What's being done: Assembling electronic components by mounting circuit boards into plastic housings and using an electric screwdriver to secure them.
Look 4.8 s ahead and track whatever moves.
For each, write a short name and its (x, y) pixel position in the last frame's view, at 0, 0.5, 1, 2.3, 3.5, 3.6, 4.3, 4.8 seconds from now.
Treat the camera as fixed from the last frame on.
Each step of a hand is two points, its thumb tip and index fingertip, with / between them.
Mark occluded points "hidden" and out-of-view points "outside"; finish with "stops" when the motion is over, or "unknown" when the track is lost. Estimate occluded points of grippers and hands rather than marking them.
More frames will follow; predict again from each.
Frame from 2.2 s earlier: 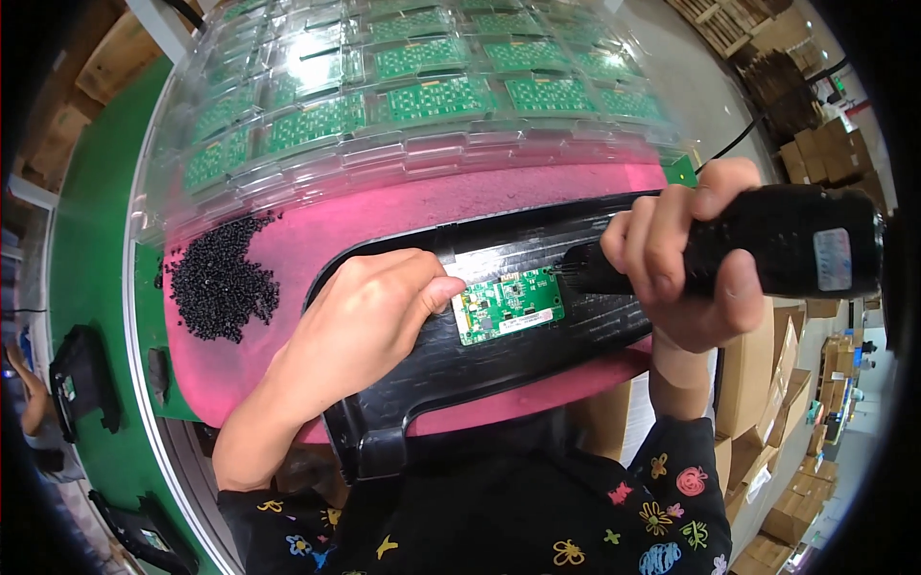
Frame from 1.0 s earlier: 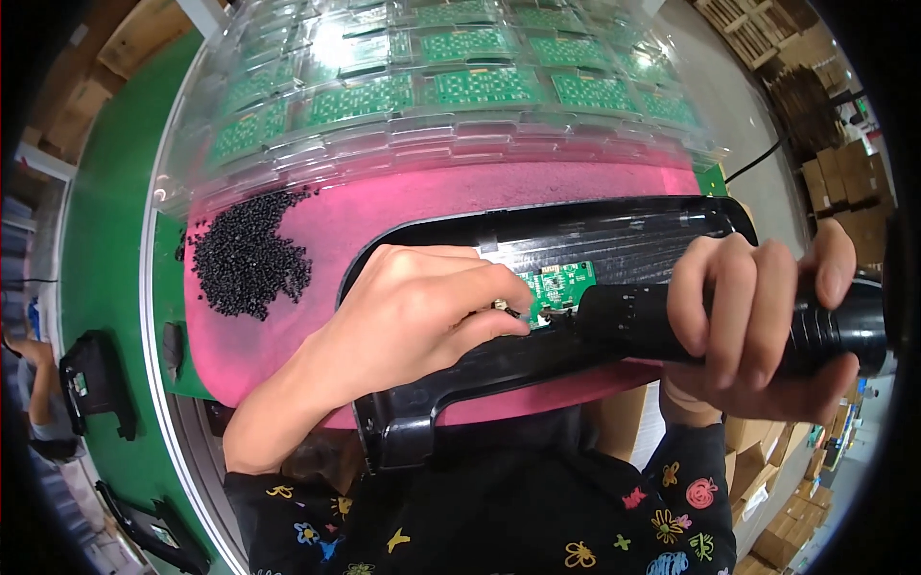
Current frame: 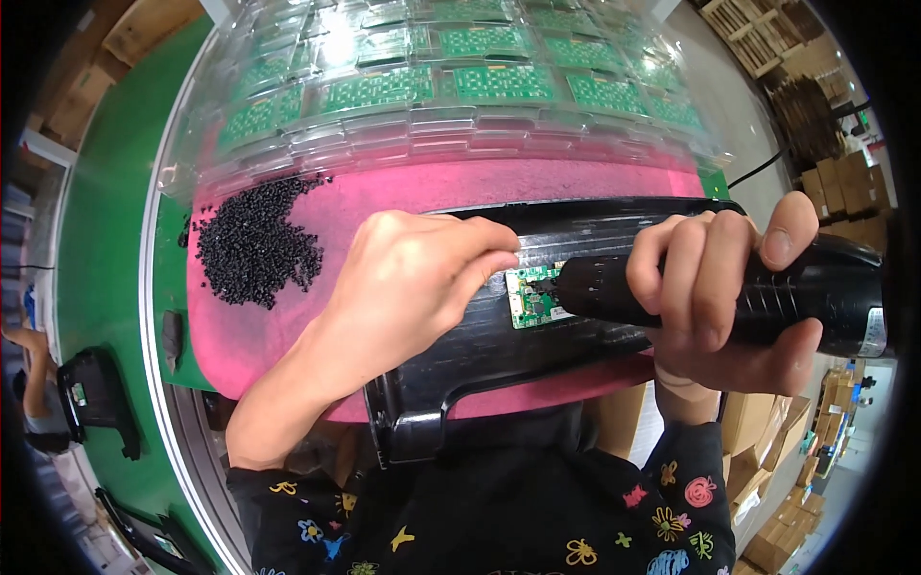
black electric screwdriver: (727, 292) (724, 301) (715, 258) (733, 295) (732, 350) (734, 351) (759, 298) (705, 219)
black plastic housing: (547, 319) (547, 319) (546, 319) (553, 322) (553, 322) (553, 322) (553, 322) (567, 329)
green circuit board: (544, 295) (544, 295) (544, 295) (544, 295) (544, 295) (544, 295) (544, 295) (567, 319)
left hand: (495, 257)/(496, 245) (519, 293)/(522, 273) (491, 262)/(494, 249) (524, 297)/(533, 278) (531, 328)/(567, 269) (532, 336)/(567, 270) (441, 214)/(465, 174) (477, 265)/(473, 238)
right hand: (815, 358)/(775, 242) (835, 365)/(803, 259) (767, 263)/(698, 184) (853, 376)/(830, 235) (803, 464)/(823, 323) (804, 464)/(826, 324) (767, 314)/(738, 250) (765, 187)/(738, 176)

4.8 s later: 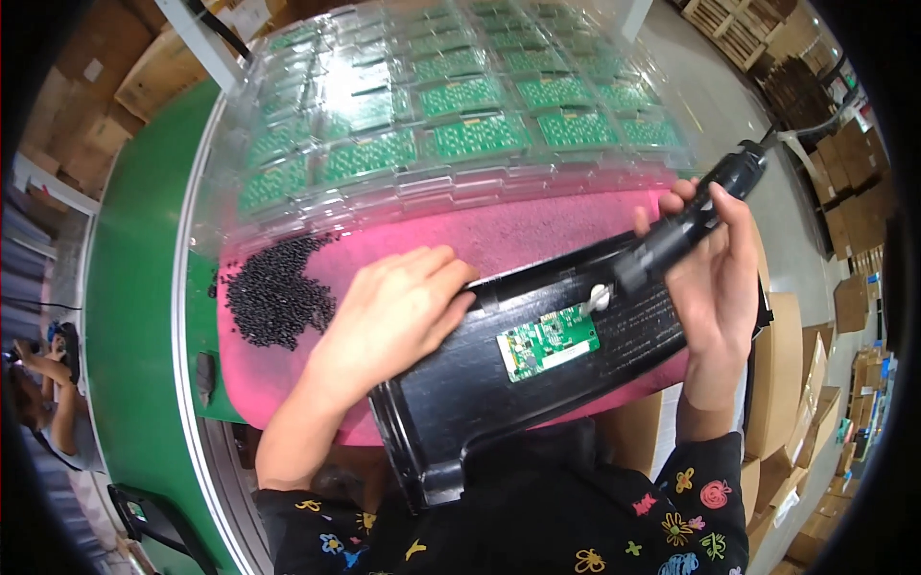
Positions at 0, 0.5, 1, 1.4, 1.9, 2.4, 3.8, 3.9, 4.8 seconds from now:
black electric screwdriver: (684, 230) (611, 171) stops
black plastic housing: (554, 352) (577, 306) hidden hidden hidden hidden (138, 473) stops
green circuit board: (548, 342) (509, 362) hidden hidden hidden hidden (143, 476) stops
black plastic housing: hidden hidden hidden (668, 398) (664, 375) (727, 415) (582, 365) (578, 374) (557, 357)
green circuit board: hidden hidden hidden hidden hidden hidden (289, 40) (285, 45) (450, 213)
white foam sheet: hidden (728, 376) (700, 401) (745, 394) (692, 420) stops
left hand: (465, 302)/(459, 279) (343, 360)/(356, 332) (112, 432)/(106, 414) (84, 324)/(75, 310) (124, 298)/(99, 276) unknown
right hand: (723, 188)/(697, 183) (831, 315)/(843, 302) (643, 410)/(674, 398) (727, 397)/(726, 402) (658, 414)/(674, 396) (733, 459)/(747, 450) (298, 61)/(293, 43) (292, 60)/(296, 43) (562, 331)/(518, 185)

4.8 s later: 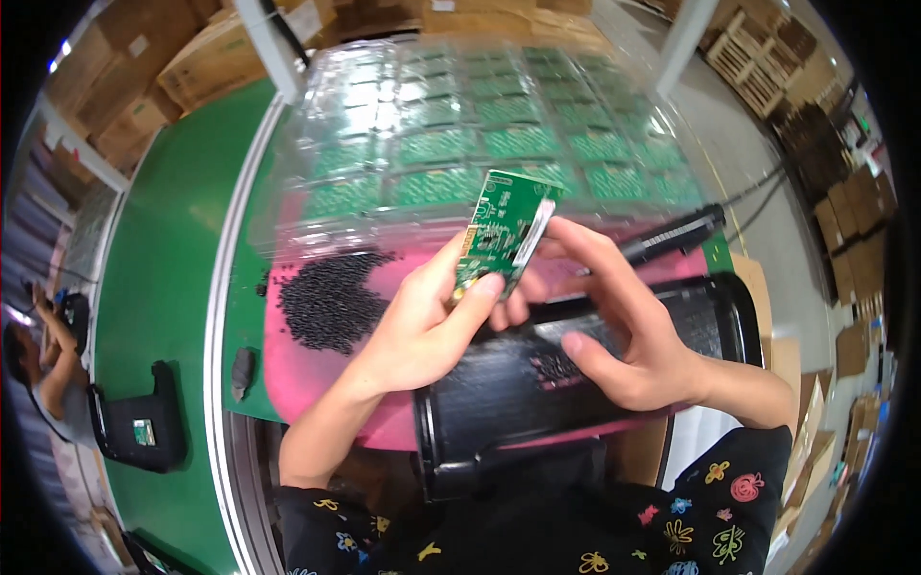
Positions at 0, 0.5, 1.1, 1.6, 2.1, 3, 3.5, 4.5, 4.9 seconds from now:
black electric screwdriver: (662, 240) (662, 240) (662, 240) (662, 240) (662, 240) (640, 211) (622, 308) (608, 329) (622, 332)
green circuit board: (507, 234) (543, 373) (575, 358) (561, 360) (556, 363) (536, 354) stops
left hand: (497, 286)/(512, 228) (495, 384)/(547, 329) (509, 390)/(531, 335) (503, 398)/(515, 348) (505, 389)/(513, 343) (380, 265)/(379, 256) (499, 311)/(503, 302) (503, 338)/(512, 320) (504, 338)/(509, 322)
right hand: (579, 335)/(559, 220) (586, 389)/(594, 332) (612, 389)/(623, 329) (601, 386)/(599, 334) (606, 388)/(605, 328) (660, 192)/(635, 166) (732, 316)/(707, 253) (653, 395)/(671, 316) (685, 393)/(709, 321)

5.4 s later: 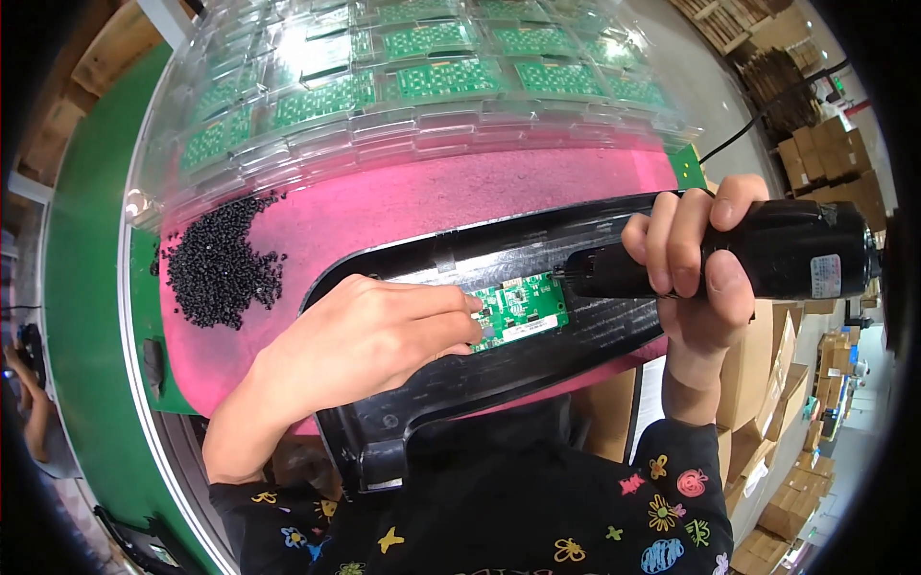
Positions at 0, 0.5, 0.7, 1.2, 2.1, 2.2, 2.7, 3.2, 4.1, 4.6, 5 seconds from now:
black electric screwdriver: (727, 256) (710, 242) (703, 238) (683, 348) (586, 327) (581, 323) (588, 289) (586, 274) (613, 399) (582, 429) (533, 464)
left hand: (458, 349)/(459, 334) (431, 354)/(449, 339) (426, 360)/(445, 342) (468, 335)/(469, 320) (447, 317)/(445, 290) (444, 309)/(444, 286) (428, 278)/(423, 261) (432, 290)/(424, 271) (456, 317)/(452, 296) (463, 296)/(430, 289) (465, 330)/(448, 308)
right hand: (715, 264)/(724, 195) (692, 267)/(694, 201) (688, 263)/(683, 196) (817, 397)/(829, 282) (741, 389)/(740, 234) (736, 372)/(723, 220) (612, 305)/(602, 189) (492, 325)/(522, 202) (638, 457)/(656, 314) (516, 482)/(538, 399) (716, 503)/(749, 359)

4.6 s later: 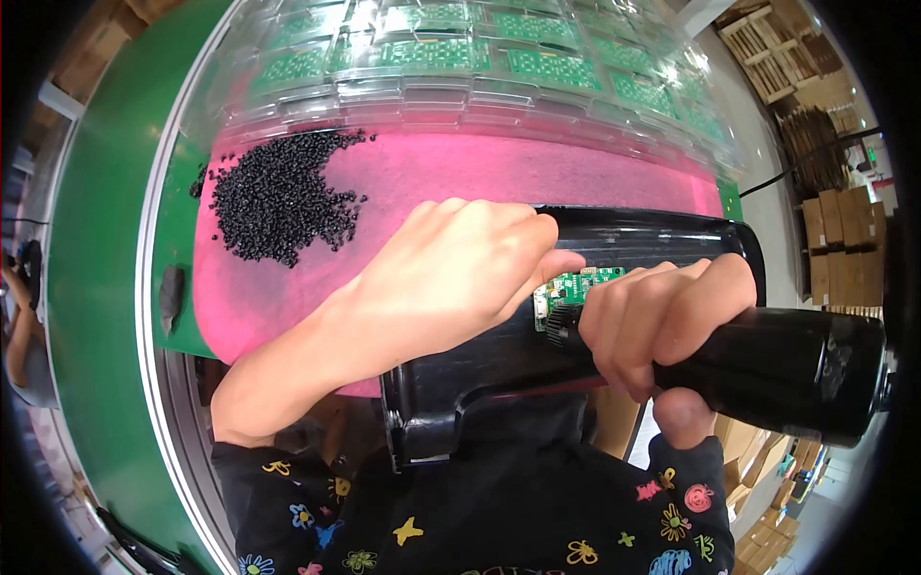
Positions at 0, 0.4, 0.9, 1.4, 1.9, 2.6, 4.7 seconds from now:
black electric screwdriver: (727, 359) (743, 355) (815, 312) (802, 305) (773, 218) (744, 182) hidden
black plastic housing: (561, 319) (566, 317) (566, 317) (566, 317) (568, 310) (469, 122) hidden
green circuit board: (576, 295) (576, 295) (576, 295) (576, 295) (584, 296) (252, 325) hidden
clear plastic tray: (482, 34) (482, 34) (482, 34) (482, 34) (482, 34) (482, 34) (754, 505)
left hand: (550, 270)/(519, 257) (544, 304)/(532, 279) (536, 360)/(579, 207) (490, 190)/(494, 156) (499, 224)/(512, 186) (106, 402)/(89, 376) (696, 329)/(707, 320)
right hand: (628, 436)/(674, 347) (796, 432)/(812, 325) (820, 368)/(820, 296) (763, 335)/(754, 282) (783, 184)/(764, 178) unknown

